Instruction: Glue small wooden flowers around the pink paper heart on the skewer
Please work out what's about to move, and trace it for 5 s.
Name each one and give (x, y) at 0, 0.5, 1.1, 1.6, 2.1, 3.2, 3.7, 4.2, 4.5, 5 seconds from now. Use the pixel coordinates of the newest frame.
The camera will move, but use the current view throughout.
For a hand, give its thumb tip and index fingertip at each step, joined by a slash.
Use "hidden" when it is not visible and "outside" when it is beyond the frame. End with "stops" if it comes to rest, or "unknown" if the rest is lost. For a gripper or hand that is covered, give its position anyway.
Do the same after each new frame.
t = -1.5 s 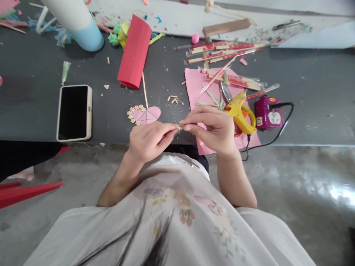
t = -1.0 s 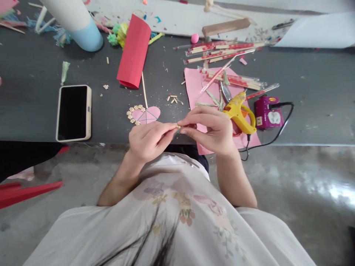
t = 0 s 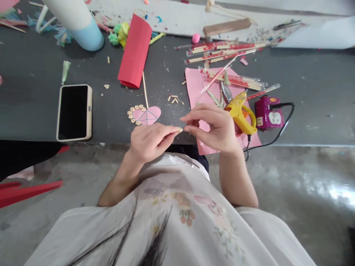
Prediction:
small wooden flower: (181, 130) (179, 129) (171, 128) (174, 133) (186, 139) (195, 136) (191, 133) (192, 133) (190, 132) (183, 128)
left hand: (174, 131)/(177, 131) (174, 129)/(175, 130) (167, 129)/(168, 128) (173, 135)/(171, 134) (188, 141)/(181, 136) (200, 136)/(192, 136) (199, 134)/(188, 135) (197, 132)/(185, 139) (195, 131)/(184, 138) (187, 126)/(182, 130)
right hand: (184, 128)/(181, 123) (193, 116)/(192, 121) (190, 121)/(196, 125) (181, 130)/(180, 131) (188, 143)/(185, 138) (199, 140)/(197, 141) (198, 134)/(194, 136) (198, 133)/(194, 136) (196, 132)/(193, 136) (207, 112)/(209, 122)

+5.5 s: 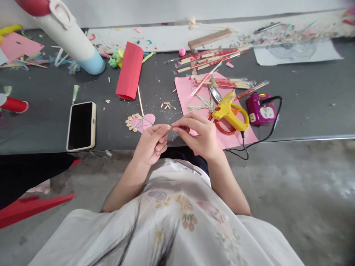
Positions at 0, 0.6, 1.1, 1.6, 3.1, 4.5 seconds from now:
small wooden flower: (169, 127) (172, 130) (173, 128) (174, 129) (174, 134) (172, 129)
left hand: (172, 125)/(166, 133) (175, 127)/(167, 138) (175, 128)/(172, 134) (177, 128)/(174, 132) (177, 135)/(175, 134) (175, 128)/(170, 134)
right hand: (177, 128)/(173, 128) (178, 131)/(175, 133) (183, 129)/(183, 131) (188, 124)/(187, 131) (177, 135)/(176, 136) (175, 130)/(173, 129)

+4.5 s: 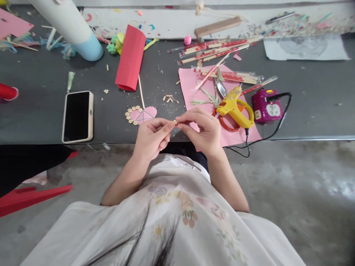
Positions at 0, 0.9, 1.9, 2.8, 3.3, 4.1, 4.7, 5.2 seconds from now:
small wooden flower: (175, 123) (178, 128) (180, 124) (177, 133) (165, 125) (162, 122) (158, 123) (157, 123)
left hand: (179, 122)/(173, 128) (176, 128)/(178, 132) (180, 128)/(181, 130) (181, 136)/(175, 136) (167, 124)/(163, 127) (162, 122)/(160, 124) (158, 123)/(157, 125) (156, 124)/(157, 126)
right hand: (178, 125)/(177, 123) (178, 128)/(178, 127) (179, 128)/(177, 122) (179, 135)/(173, 133) (197, 124)/(194, 125) (193, 104)/(187, 105) (190, 90)/(182, 89) (198, 80)/(191, 84)

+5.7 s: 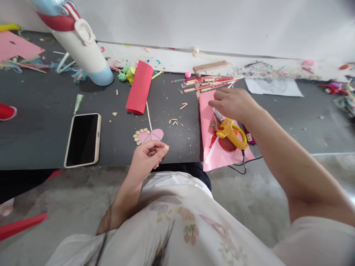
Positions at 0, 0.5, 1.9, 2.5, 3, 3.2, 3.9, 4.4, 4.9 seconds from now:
small wooden flower: (167, 147) (169, 147) (163, 147) (152, 153) (145, 155) (144, 154) (139, 153) (133, 153) (109, 139)
small wooden flower: (114, 114) (114, 114) (114, 114) (114, 114) (114, 114) (114, 114) (114, 114) (114, 117) (106, 121)
pink paper sheet: (217, 133) (219, 133) (222, 131) (213, 135) (210, 133) stops
folded red paper roll: (139, 87) (139, 87) (139, 87) (139, 87) (139, 87) (141, 85) (145, 80) stops
left hand: (166, 148)/(166, 150) (168, 148)/(167, 150) (165, 148)/(162, 148) (153, 155)/(151, 154) (145, 156)/(146, 156) (143, 155)/(144, 156) (138, 155)/(139, 155) (133, 154)/(135, 154) (112, 141)/(112, 139)
right hand: (219, 103)/(215, 107) (229, 105)/(224, 108) (236, 97)/(229, 100) (200, 104)/(192, 108) (151, 118)/(143, 117) (150, 115)/(146, 114) (124, 114)/(123, 113) (117, 115)/(119, 116) (106, 122)/(111, 121)

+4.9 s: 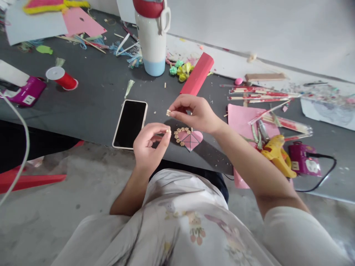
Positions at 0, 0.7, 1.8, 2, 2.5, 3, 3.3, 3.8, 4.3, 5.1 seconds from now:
small wooden flower: (168, 131) (176, 134) (184, 142) (190, 144) (197, 150) (199, 151) (202, 153) (211, 159) (214, 155) (225, 143)
small wooden flower: (169, 112) (177, 117) (161, 105) stops
folded red paper roll: (197, 75) (197, 75) (197, 75) (197, 75) (197, 75) (200, 64) (197, 64) (204, 77) stops
left hand: (170, 134)/(170, 131) (177, 136)/(177, 132) (184, 143)/(182, 144) (189, 146)/(188, 147) (194, 152)/(192, 152) (197, 153)/(194, 152) (199, 154)/(198, 153) (207, 161)/(205, 159) (212, 155)/(208, 154) (212, 132)/(210, 130)
right hand: (169, 113)/(169, 113) (178, 117)/(178, 118) (209, 107)/(203, 109) (218, 114)/(212, 114) (203, 102)/(196, 100) (195, 91)/(186, 74) (211, 83)/(198, 74) (232, 116)/(222, 116) (246, 134)/(240, 135) (255, 161)/(249, 164)

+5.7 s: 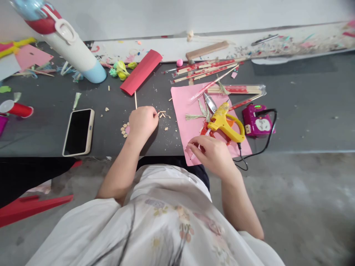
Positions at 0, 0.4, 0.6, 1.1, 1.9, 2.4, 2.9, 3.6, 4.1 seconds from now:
yellow hot glue gun: (222, 121) (222, 121) (222, 121) (222, 121) (222, 121) (222, 121) (221, 121) (253, 117) (327, 122)
short wooden stick piece: hidden (158, 111) (160, 115) (179, 142) (172, 148) (171, 142) (171, 143) (172, 143) (174, 147)
left hand: (156, 115)/(156, 116) (155, 115)/(155, 115) (159, 118)/(159, 119) (177, 143)/(174, 144) (172, 148)/(170, 149) (171, 143)/(168, 144) (171, 144)/(168, 145) (173, 144)/(169, 144) (173, 148)/(171, 147)
right hand: (191, 145)/(189, 148) (191, 148)/(190, 151) (195, 148)/(193, 150) (180, 145)/(177, 139) (174, 149)/(170, 147) (223, 142)/(221, 140) (226, 132)/(228, 128) (254, 134)/(256, 125) (323, 135)/(326, 131)

